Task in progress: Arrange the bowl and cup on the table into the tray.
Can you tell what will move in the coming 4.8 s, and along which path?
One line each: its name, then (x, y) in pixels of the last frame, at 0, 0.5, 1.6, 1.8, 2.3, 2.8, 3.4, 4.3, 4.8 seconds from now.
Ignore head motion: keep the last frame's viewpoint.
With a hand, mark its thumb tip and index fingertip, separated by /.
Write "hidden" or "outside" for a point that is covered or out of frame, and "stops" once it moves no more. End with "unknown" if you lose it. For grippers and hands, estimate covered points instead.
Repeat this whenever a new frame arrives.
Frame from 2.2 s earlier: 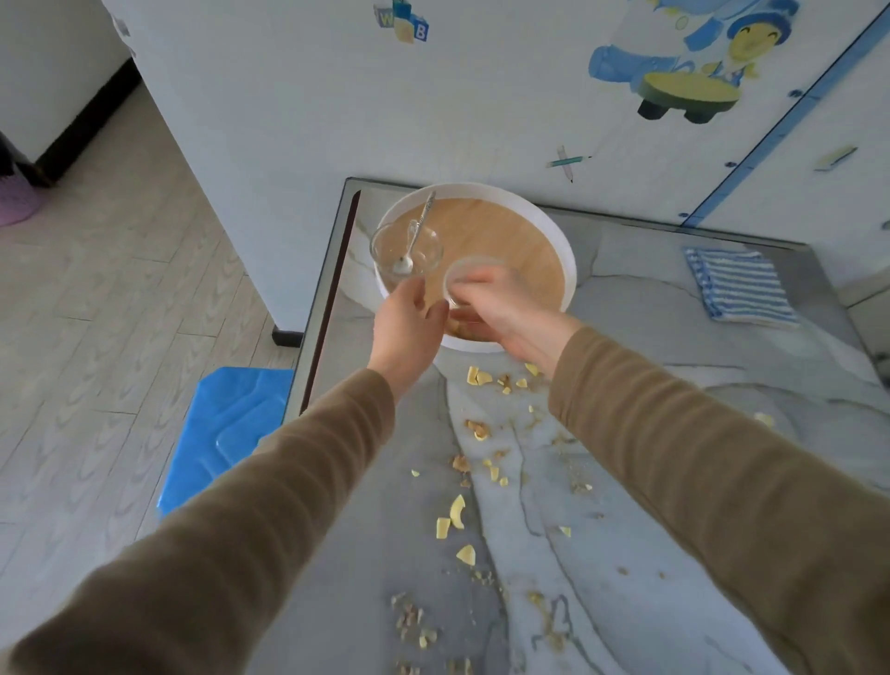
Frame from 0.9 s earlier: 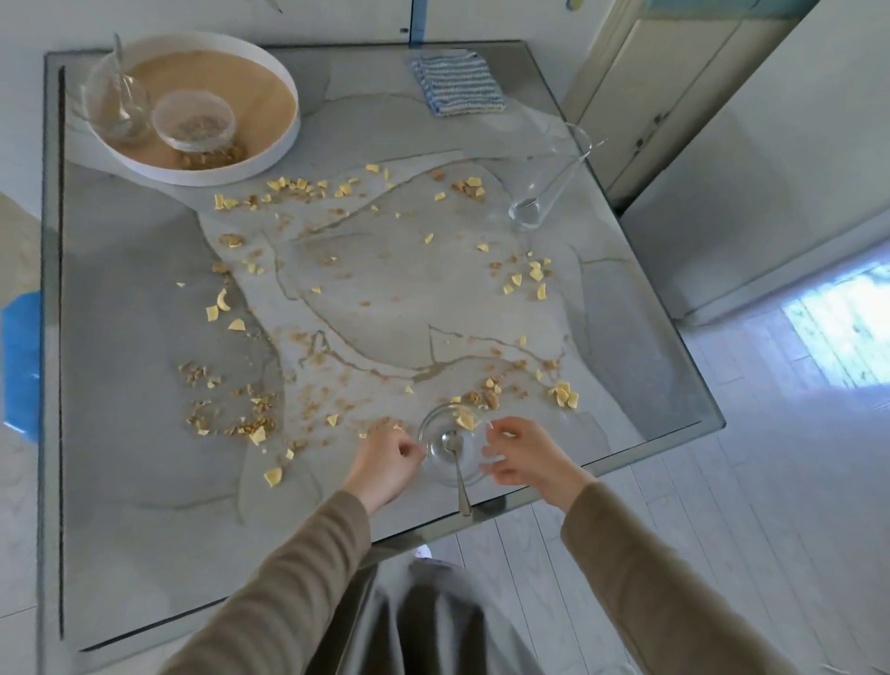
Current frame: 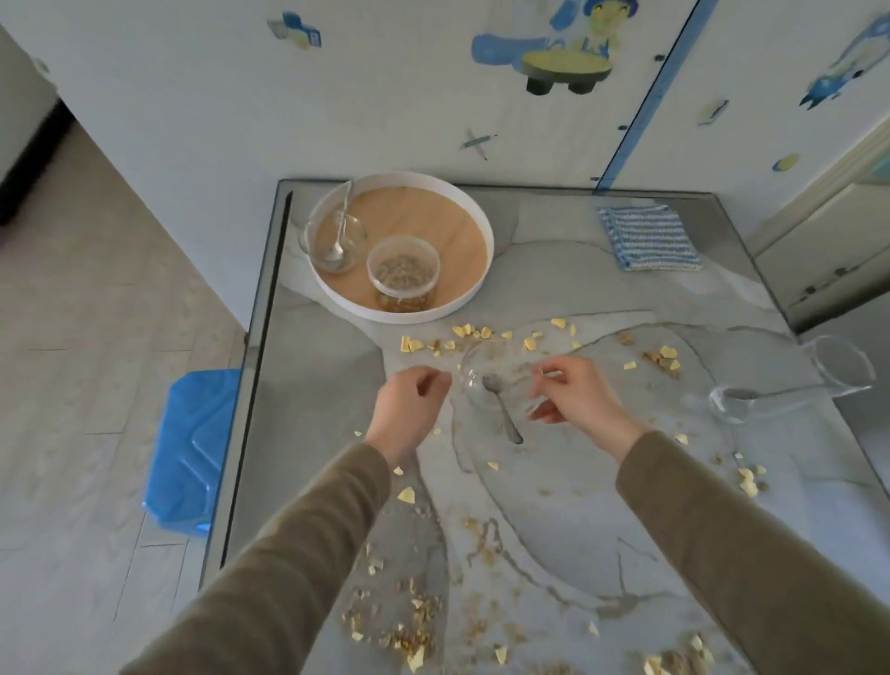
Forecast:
small glass cup with spoon: (496, 376) (489, 228) (463, 242) stops
tall glass with long spoon: (790, 383) (790, 383) (790, 383) (790, 383) (790, 383) (796, 375) (658, 326) (377, 168) (390, 161)
left hand: (444, 369)/(446, 383) (383, 309)/(383, 295) (382, 306)/(389, 313) (385, 312)/(384, 302) (632, 379)/(623, 347) (799, 398)/(781, 364) (673, 353)/(648, 334) (353, 308)/(353, 284) (363, 300)/(369, 297)
right hand: (533, 373)/(527, 373) (524, 234)/(516, 233) (496, 248)/(491, 254) (521, 268)/(521, 267) (713, 427)/(715, 426) (802, 386)/(839, 363) (654, 343)/(673, 306) (357, 148)/(396, 146) (370, 149)/(399, 139)

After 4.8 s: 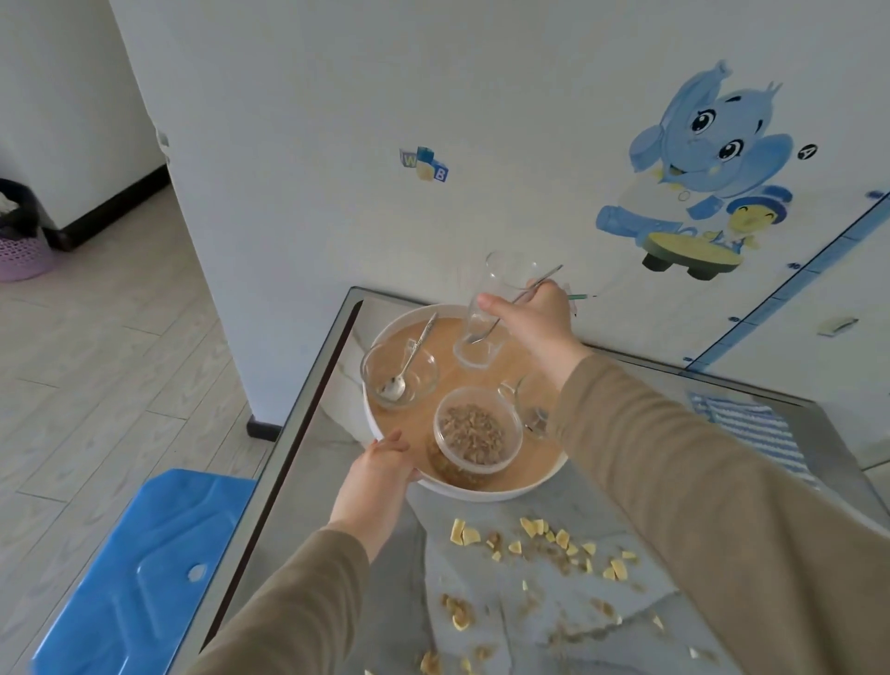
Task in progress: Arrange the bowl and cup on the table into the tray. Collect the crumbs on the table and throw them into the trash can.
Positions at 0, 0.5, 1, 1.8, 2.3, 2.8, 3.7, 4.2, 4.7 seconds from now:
handful of yellow and brown crumbs: outside outside outside outside outside outside outside outside (411, 662)
left hand: (417, 457)/(422, 450) (415, 455)/(422, 448) (415, 457)/(423, 446) outside outside outside outside outside (414, 613)/(436, 624)
right hand: (478, 294)/(518, 293) (475, 308)/(505, 303) (502, 327)/(545, 310) outside outside outside outside (426, 660)/(425, 636) (448, 573)/(439, 568)

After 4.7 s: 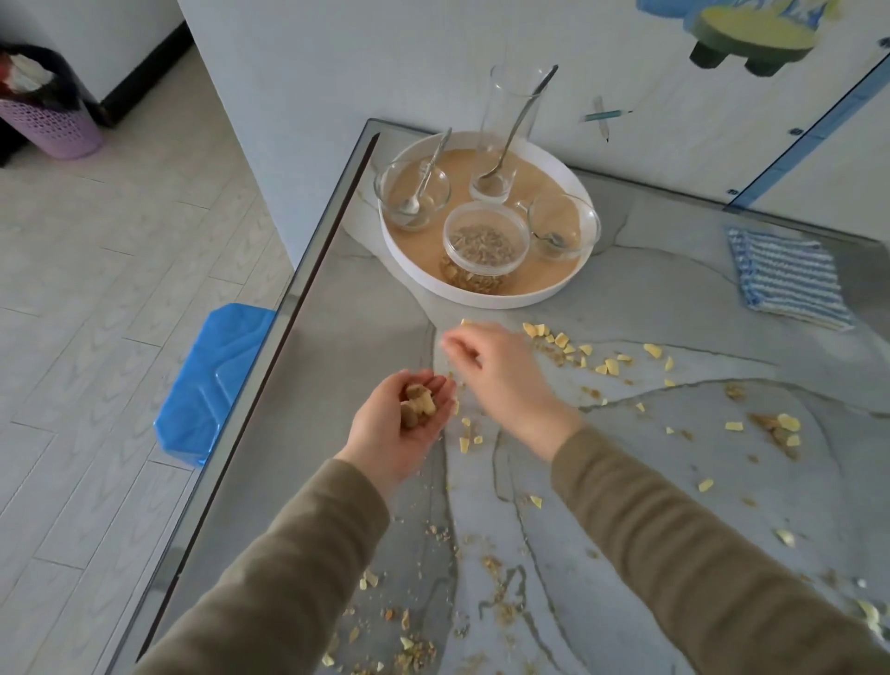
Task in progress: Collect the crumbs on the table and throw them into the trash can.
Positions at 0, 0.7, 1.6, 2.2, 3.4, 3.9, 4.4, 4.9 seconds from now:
handful of yellow and brown crumbs: (417, 405) (427, 398) (385, 395) (463, 379) (504, 377) (504, 380) (497, 382) (515, 389)
left hand: (420, 373)/(436, 375) (423, 367)/(447, 373) (372, 365)/(396, 366) (459, 346)/(482, 352) (517, 349)/(537, 349) (515, 350)/(536, 356) (506, 353)/(530, 360) (536, 358)/(552, 367)
right hand: (445, 336)/(440, 339) (499, 342)/(489, 336) (446, 400)/(446, 406) (534, 328)/(534, 321) (530, 358)/(517, 346) (545, 365)/(546, 339) (568, 351)/(558, 343) (535, 363)/(523, 363)

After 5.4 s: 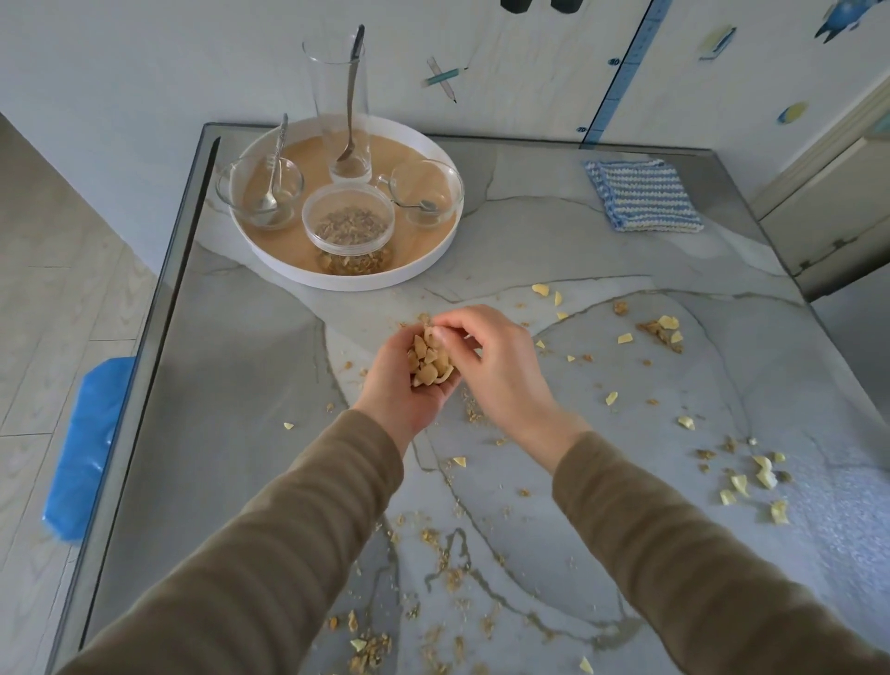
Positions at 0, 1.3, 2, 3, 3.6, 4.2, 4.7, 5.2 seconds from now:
handful of yellow and brown crumbs: (430, 360) (537, 344) (597, 345) (598, 342) (586, 341) (604, 343) (587, 349) (590, 357)
left hand: (435, 326)/(453, 325) (530, 312)/(551, 313) (591, 313)/(615, 314) (593, 316)/(619, 313) (578, 313)/(606, 313) (601, 310)/(624, 313) (582, 316)/(604, 318) (586, 324)/(610, 327)
right hand: (440, 327)/(433, 322) (571, 309)/(567, 301) (649, 332)/(652, 314) (646, 294)/(631, 291) (630, 333)/(611, 328) (673, 312)/(659, 304) (651, 354)/(641, 357) (618, 333)/(612, 327)

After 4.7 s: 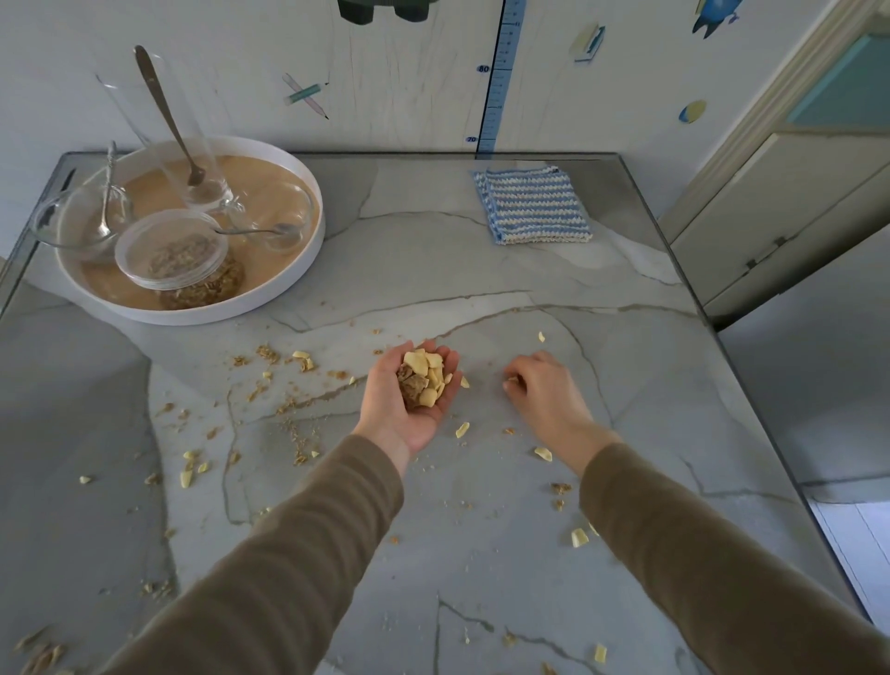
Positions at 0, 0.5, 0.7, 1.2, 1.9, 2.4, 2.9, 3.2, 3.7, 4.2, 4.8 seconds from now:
handful of yellow and brown crumbs: (423, 379) (425, 388) (423, 384) (405, 385) (413, 396) (424, 394) (432, 408) (431, 438) (453, 497) (336, 468) (194, 455)
left hand: (421, 343)/(437, 345) (425, 351)/(443, 354) (422, 348)/(439, 349) (400, 348)/(416, 350) (414, 359)/(433, 362) (420, 355)/(440, 357) (431, 369)/(451, 372) (433, 397)/(449, 402) (459, 449)/(479, 463) (334, 424)/(348, 428) (186, 413)/(200, 411)
right hand: (513, 378)/(508, 381) (438, 363)/(436, 356) (440, 345)/(429, 336) (459, 432)/(448, 421) (417, 404)/(406, 392) (530, 342)/(524, 326) (540, 401)/(538, 396) (541, 451)/(535, 446) (469, 488)/(451, 474) (399, 398)/(394, 390) (299, 367)/(301, 364)

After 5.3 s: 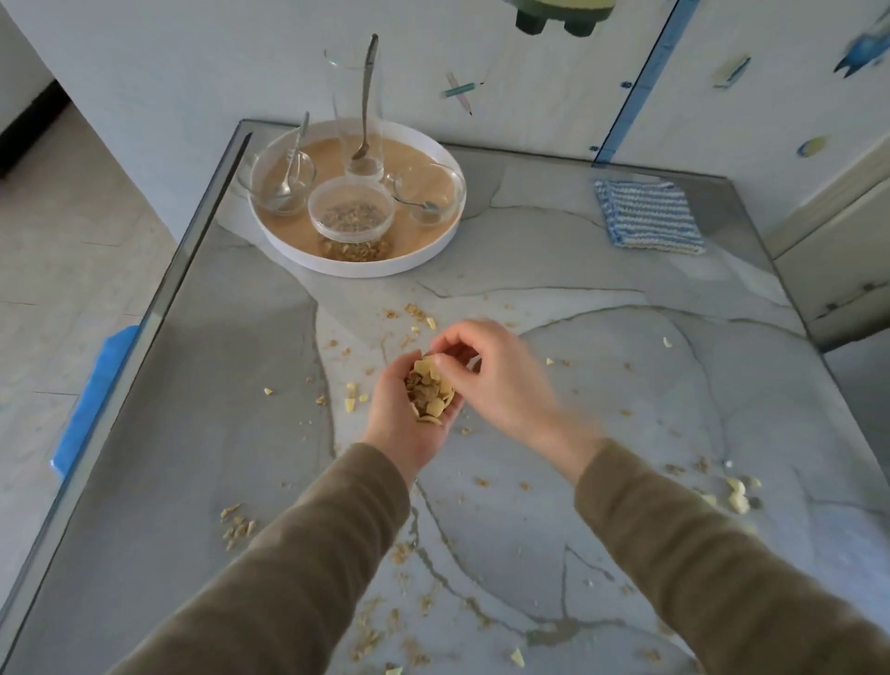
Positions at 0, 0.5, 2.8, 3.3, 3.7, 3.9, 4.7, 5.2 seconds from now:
handful of yellow and brown crumbs: (428, 390) (672, 450) hidden hidden hidden hidden hidden hidden
pinch of yellow crumbs: (737, 495) (737, 495) (737, 495) (737, 495) (737, 495) (737, 495) (740, 483) (747, 464)
left hand: (429, 353)/(449, 350) (672, 405)/(702, 415) (857, 649)/(825, 645) outside unknown
right hand: (436, 351)/(429, 346) (764, 409)/(761, 411) outside unknown

